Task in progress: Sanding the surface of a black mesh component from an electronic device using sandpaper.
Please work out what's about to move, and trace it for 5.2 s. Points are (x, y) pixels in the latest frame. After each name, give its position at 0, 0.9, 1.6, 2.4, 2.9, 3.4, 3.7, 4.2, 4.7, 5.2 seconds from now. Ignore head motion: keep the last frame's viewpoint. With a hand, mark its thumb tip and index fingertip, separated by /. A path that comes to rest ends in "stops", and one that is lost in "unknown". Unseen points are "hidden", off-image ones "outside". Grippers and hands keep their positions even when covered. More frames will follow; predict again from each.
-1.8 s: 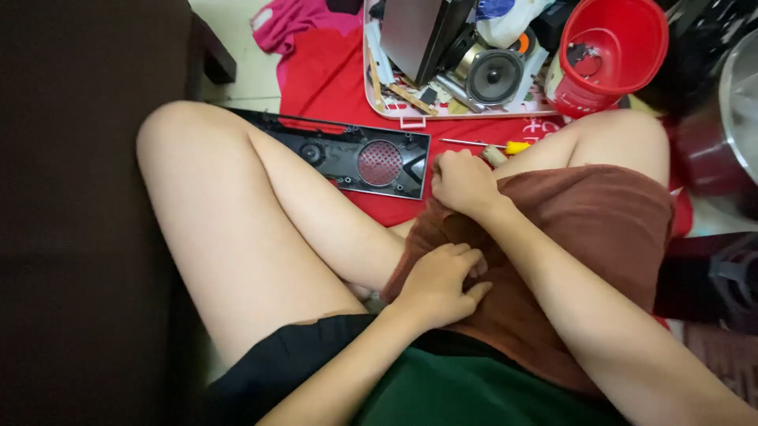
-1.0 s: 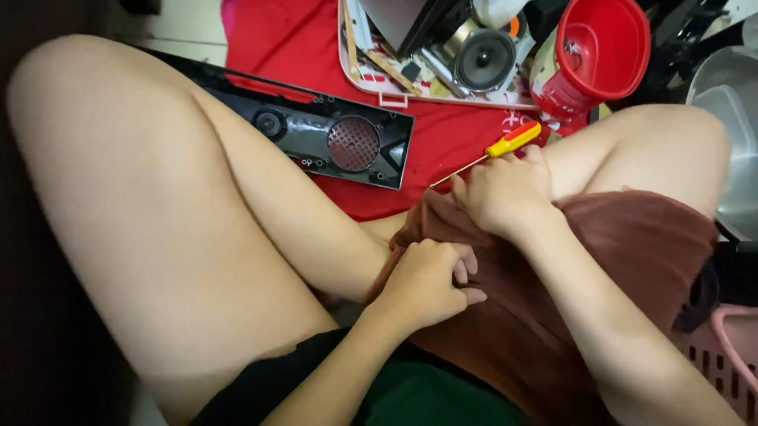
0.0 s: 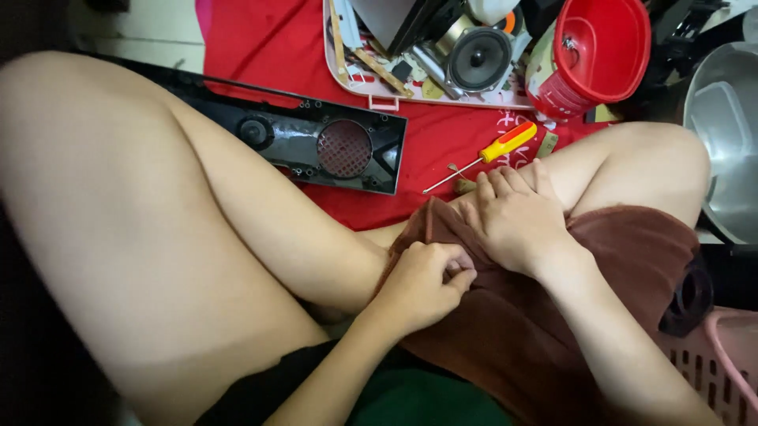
black plastic speaker panel with mesh grilles: (257, 130) (257, 130) (257, 130) (257, 130) (257, 130) (251, 133) (259, 136) (276, 155) (283, 155) (293, 150)
small piece of tan sandpaper: (464, 185) (464, 185) (464, 185) (440, 205) (425, 217) (461, 170) (445, 173) (374, 190) (388, 188) (399, 168)
brown towel: (539, 302) (561, 316) outside (561, 297) stops
left hand: (469, 278)/(471, 278) (429, 258)/(403, 221) (493, 287)/(455, 277) (457, 243)/(461, 252) (365, 169)/(360, 189) (382, 182)/(366, 182) (387, 189)/(388, 186) (410, 211)/(390, 206) (423, 220)/(400, 218) (427, 215)/(386, 197)
right hand: (469, 205)/(483, 176) (455, 226)/(473, 217) (605, 317)/(599, 311) (435, 228)/(429, 225) (446, 221)/(444, 216) (476, 183)/(483, 172) (463, 180)/(457, 166) (384, 192)/(378, 176) (391, 190)/(397, 168) (405, 173)/(410, 162)

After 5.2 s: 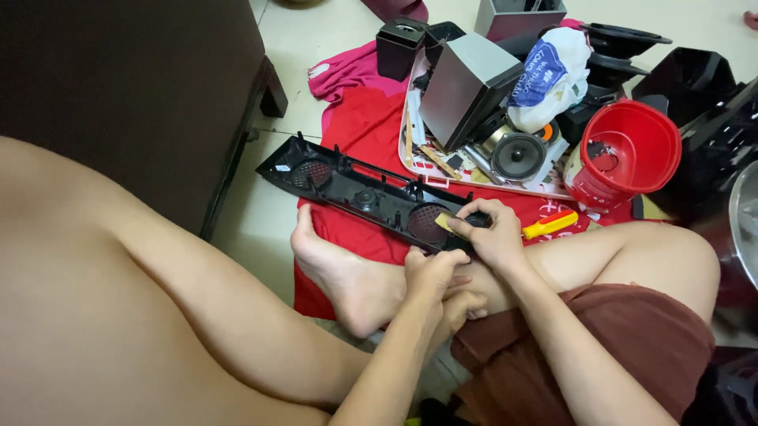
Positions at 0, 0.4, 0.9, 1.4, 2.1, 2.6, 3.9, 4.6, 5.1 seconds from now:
small piece of tan sandpaper: (447, 221) (443, 229) (444, 220) (435, 225) (433, 225) (433, 225) (432, 225) (430, 227) (440, 217)
left hand: (467, 260)/(434, 245) (469, 265)/(452, 253) (473, 262)/(449, 252) (466, 257)/(442, 244) stops

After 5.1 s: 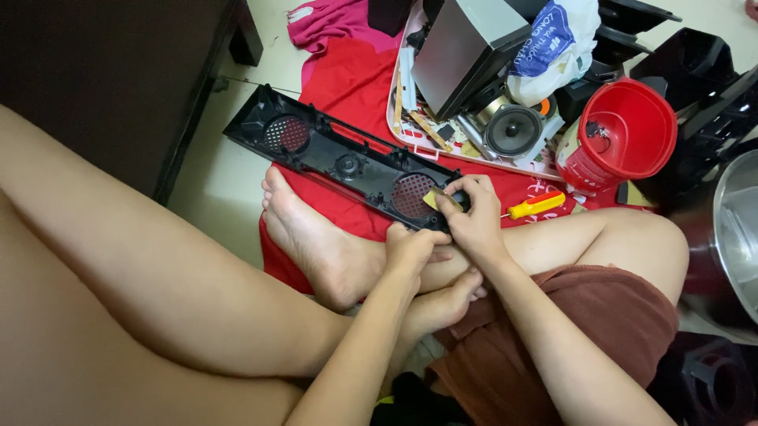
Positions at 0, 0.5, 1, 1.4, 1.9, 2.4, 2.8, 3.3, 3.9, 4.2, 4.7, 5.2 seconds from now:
black plastic speaker panel with mesh grilles: (348, 164) (348, 164) (348, 163) (350, 163) (348, 163) (348, 164) (348, 164) (349, 164) (350, 163) (353, 162) (419, 179) (432, 257)
small piece of tan sandpaper: (432, 199) (426, 204) (422, 209) (423, 208) (425, 209) (427, 206) (429, 205) (431, 206) (425, 210) (430, 205) (522, 229) (555, 276)
left hand: (448, 238)/(426, 228) (446, 240)/(424, 228) (447, 237)/(426, 227) (449, 237)/(425, 227) (448, 237)/(429, 225) (447, 237)/(427, 227) (448, 237)/(427, 227) (450, 236)/(428, 228) (451, 237)/(425, 228) (455, 232)/(421, 221) (362, 179)/(386, 197) (409, 194)/(412, 206)
right hand: (439, 199)/(443, 193) (433, 205)/(438, 198) (428, 208)/(434, 200) (430, 207)/(436, 200) (430, 208)/(437, 202) (438, 206)/(440, 199) (437, 206)/(441, 198) (436, 205)/(443, 200) (431, 208)/(439, 201) (435, 200)/(448, 191) (519, 227)/(529, 220) (557, 275)/(566, 262)

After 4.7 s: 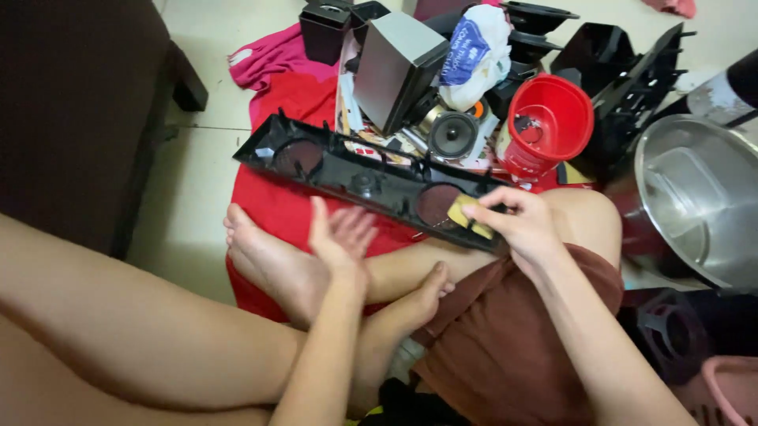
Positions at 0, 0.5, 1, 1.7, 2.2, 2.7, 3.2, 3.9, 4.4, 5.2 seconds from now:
black plastic speaker panel with mesh grilles: (367, 186) (396, 257) (410, 271) (413, 264) (417, 263) stops
small piece of tan sandpaper: (468, 215) (495, 250) (399, 236) (386, 188) (401, 186) (395, 194) (397, 197) stops
left hand: (313, 195)/(342, 209) (363, 202)/(369, 213) (385, 200)/(396, 219) (375, 194)/(393, 213) (386, 198)/(395, 220) (386, 198)/(395, 219) (391, 194)/(396, 222) (387, 199)/(392, 222) (392, 197)/(397, 221) (398, 199)/(403, 225)
right hand: (465, 214)/(473, 206) (495, 249)/(502, 236) (394, 237)/(400, 227) (388, 179)/(397, 178) (407, 180)/(413, 181) (402, 190)/(406, 187) (400, 197)/(407, 193) (405, 195)/(409, 191) (406, 193)/(412, 193) (407, 200)/(409, 197)

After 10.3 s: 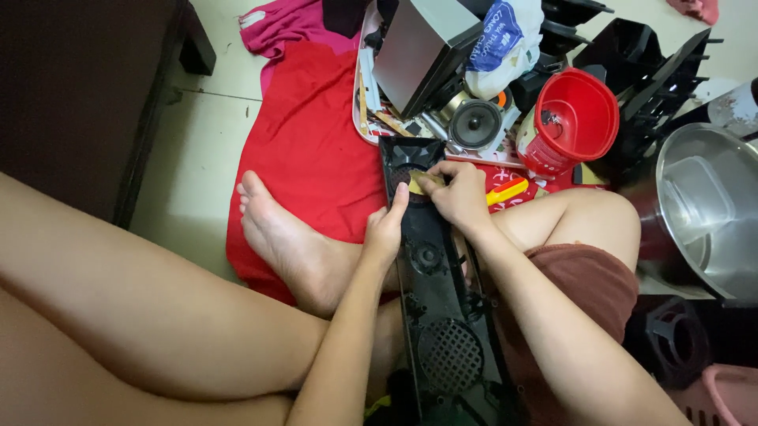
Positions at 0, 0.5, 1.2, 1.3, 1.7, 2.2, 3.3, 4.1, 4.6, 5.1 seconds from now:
small piece of tan sandpaper: (422, 181) (424, 183) (433, 179) (430, 179) (440, 178) (437, 176) (430, 156) (393, 153) (398, 150) (403, 158)
left hand: (414, 186)/(415, 216) (416, 182)/(415, 215) (408, 190)/(410, 218) (407, 190)/(410, 219) (413, 186)/(415, 215) (418, 187)/(418, 215) (400, 191)/(405, 216) (398, 183)/(403, 210) stops
right hand: (425, 181)/(424, 176) (426, 182)/(424, 178) (427, 182)/(429, 180) (429, 179)/(431, 176) (433, 180)/(434, 175) (433, 174)/(435, 172) (423, 149)/(436, 150) (393, 151)/(394, 140) (404, 148)/(407, 147) (409, 157)/(407, 156)

